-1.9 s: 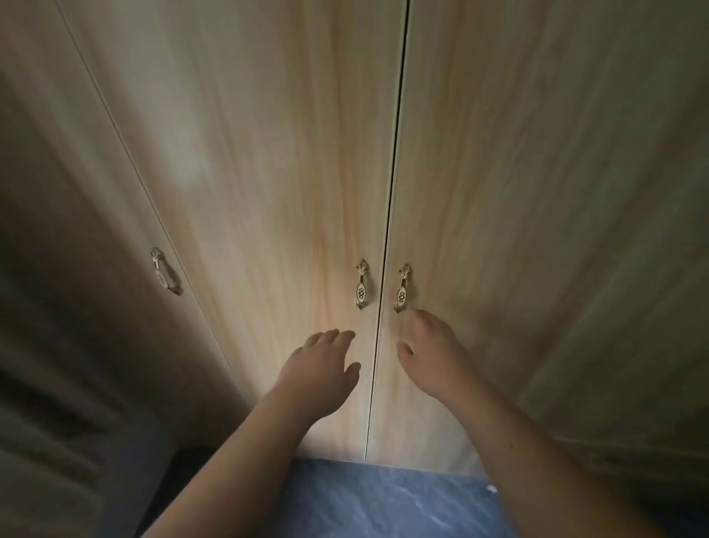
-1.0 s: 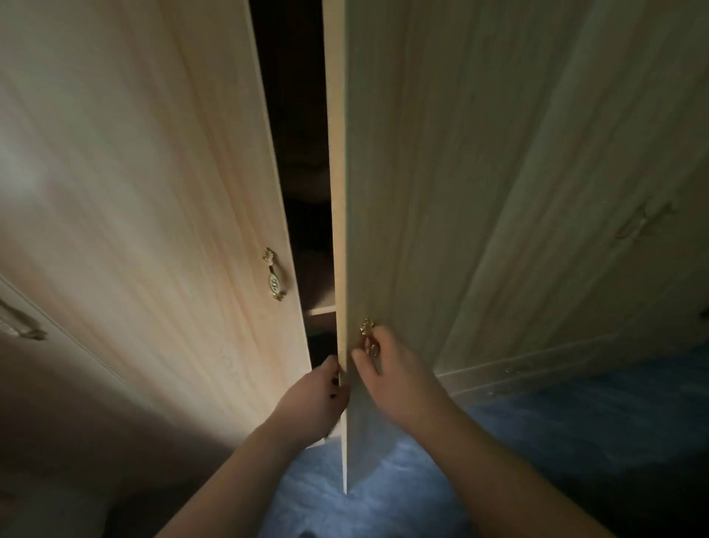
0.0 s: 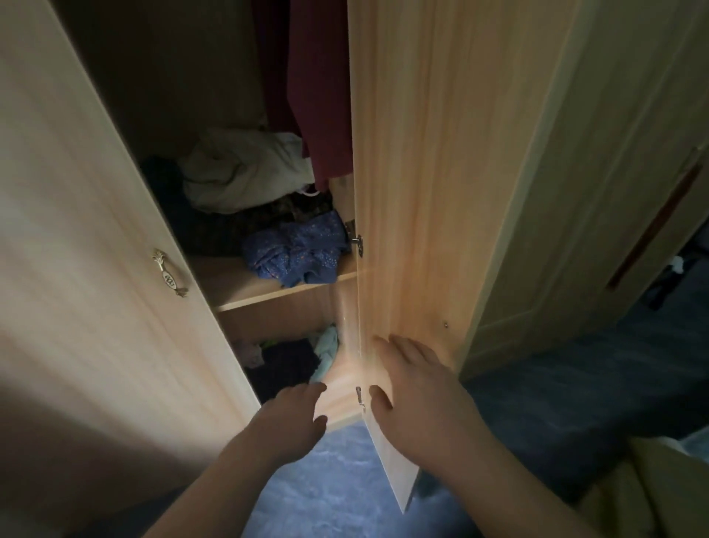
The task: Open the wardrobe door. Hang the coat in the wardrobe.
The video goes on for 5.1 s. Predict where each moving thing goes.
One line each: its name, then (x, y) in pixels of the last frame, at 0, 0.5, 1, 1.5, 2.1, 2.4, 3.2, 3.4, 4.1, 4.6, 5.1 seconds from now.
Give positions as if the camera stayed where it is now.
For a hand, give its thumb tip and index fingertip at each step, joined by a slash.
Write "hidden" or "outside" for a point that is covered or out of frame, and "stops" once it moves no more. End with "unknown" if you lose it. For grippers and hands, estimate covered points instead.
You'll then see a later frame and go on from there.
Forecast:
light wooden wardrobe door: (94, 288) (94, 288) outside outside outside outside outside stops
khaki coat on a pink hanger: (654, 494) (654, 494) (654, 494) (654, 494) (654, 494) (654, 494) (654, 494) (654, 494) (654, 494) (654, 494) outside
left hand: (326, 413)/(326, 388) (193, 348)/(190, 321) (178, 288)/(171, 271) (145, 368)/(124, 352) outside outside outside unknown
right hand: (369, 382)/(372, 334) (231, 343)/(236, 304) (200, 293)/(209, 262) (125, 340)/(122, 286) outside outside outside unknown

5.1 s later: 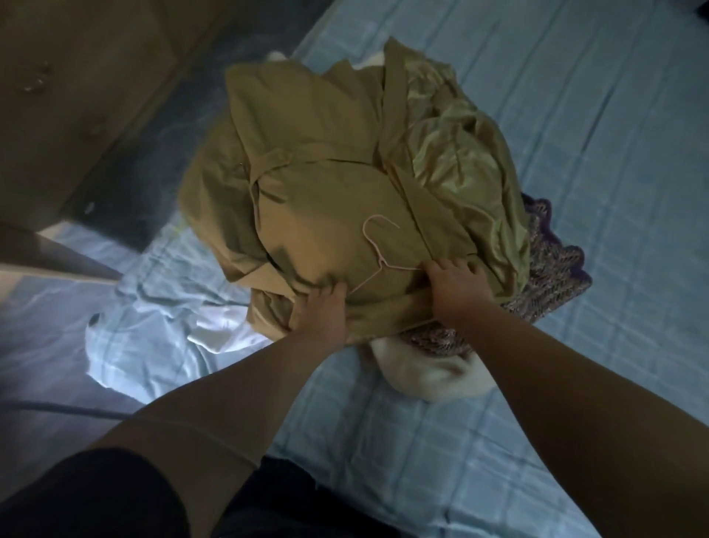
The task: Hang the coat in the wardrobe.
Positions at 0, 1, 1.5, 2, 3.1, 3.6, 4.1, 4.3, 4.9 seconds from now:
khaki coat on a pink hanger: (354, 205) (396, 290) hidden hidden hidden hidden hidden hidden hidden
left hand: (346, 323)/(343, 293) (331, 361)/(339, 343) unknown
right hand: (438, 291)/(427, 266) (613, 310)/(609, 294) unknown

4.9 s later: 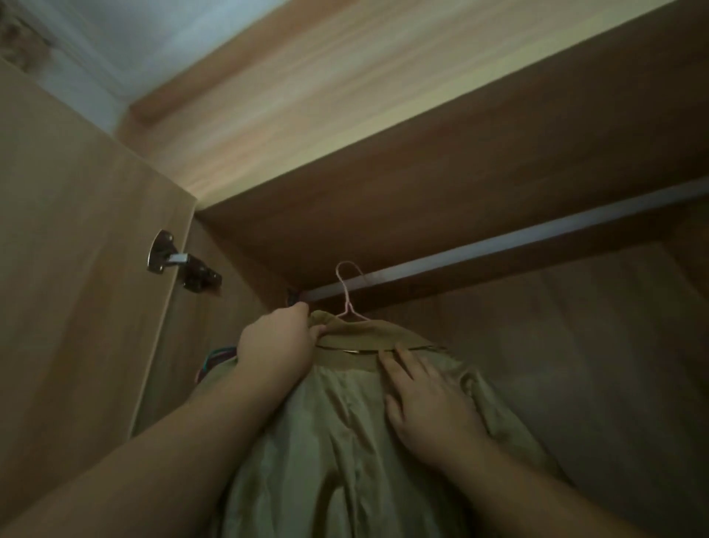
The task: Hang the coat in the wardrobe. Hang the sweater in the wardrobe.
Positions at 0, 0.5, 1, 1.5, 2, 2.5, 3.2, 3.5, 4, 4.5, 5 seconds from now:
khaki coat on a pink hanger: (349, 438) (324, 419) (309, 458) outside outside hidden hidden hidden hidden hidden hidden
left hand: (325, 319)/(304, 328) (300, 316)/(288, 323) (305, 347)/(300, 332) outside unknown
right hand: (385, 390)/(382, 345) (343, 380)/(344, 348) (352, 419)/(352, 387) outside/(441, 518) unknown

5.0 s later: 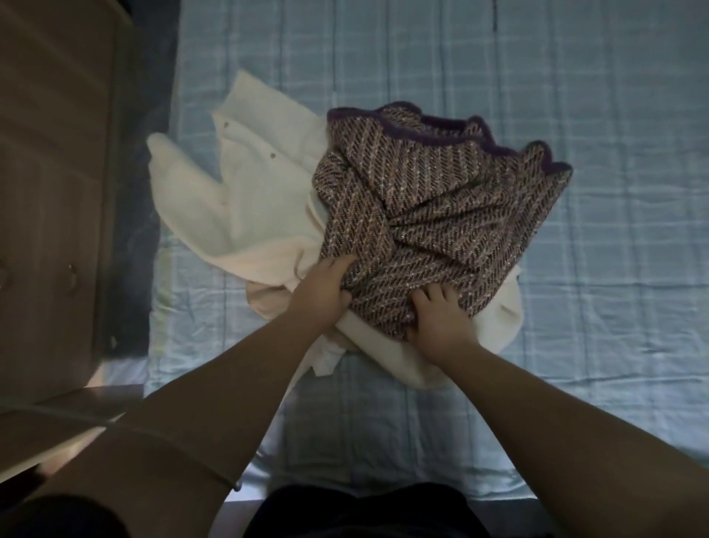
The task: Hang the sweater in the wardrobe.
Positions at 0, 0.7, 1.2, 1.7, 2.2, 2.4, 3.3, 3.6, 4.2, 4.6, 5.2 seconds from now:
purple-trimmed tweed sweater on a hanger: (432, 216) (442, 211) (437, 242) (424, 236) (424, 201) (416, 202) (429, 420) hidden hidden hidden hidden
left hand: (342, 296)/(351, 256) (304, 241)/(320, 199) (261, 263)/(268, 229) (336, 288)/(362, 242) (337, 232)/(365, 199) (328, 216)/(353, 175) unknown
right hand: (409, 328)/(415, 301) (429, 315)/(425, 293) (481, 376)/(466, 357) (503, 373)/(481, 348) (562, 343)/(542, 316) (564, 328)/(559, 292) unknown

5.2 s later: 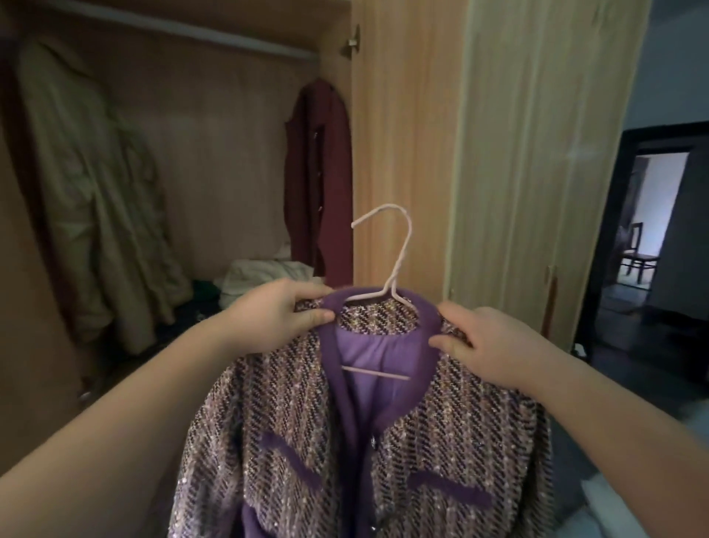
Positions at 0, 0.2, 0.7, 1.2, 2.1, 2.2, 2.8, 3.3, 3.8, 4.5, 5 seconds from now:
purple-trimmed tweed sweater on a hanger: (371, 427) (325, 431) (276, 437) (248, 412) (217, 386) (210, 381) (200, 280) (123, 198) (44, 121) (10, 131) (45, 199)
left hand: (335, 313)/(346, 290) (282, 316)/(292, 293) (224, 317)/(232, 297) (268, 316)/(240, 305) (171, 294)/(191, 282) (174, 292)/(187, 283) (153, 185)/(139, 192) (111, 103)/(94, 109) (87, 42)/(75, 48) (72, 50)/(63, 48) (145, 160)/(145, 137)
right hand: (429, 341)/(435, 330) (375, 335)/(370, 343) (258, 346)/(246, 350) (247, 290)/(240, 292) (250, 267)/(254, 274) (240, 263)/(248, 266) (212, 182)/(215, 180) (158, 150)/(153, 125) (118, 102)/(114, 78) (93, 113)/(92, 86) (169, 169)/(164, 147)

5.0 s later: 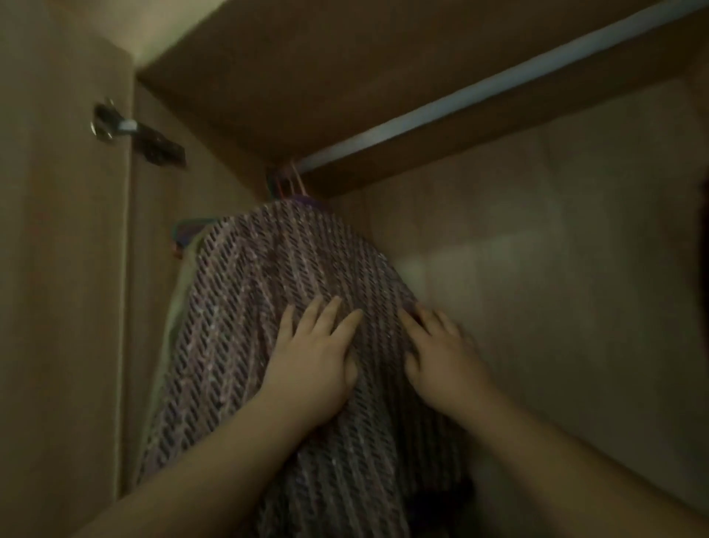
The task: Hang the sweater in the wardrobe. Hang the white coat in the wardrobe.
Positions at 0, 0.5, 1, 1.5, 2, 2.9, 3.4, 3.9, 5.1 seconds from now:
left hand: (354, 349)/(359, 303) outside unknown
right hand: (407, 354)/(404, 310) outside unknown

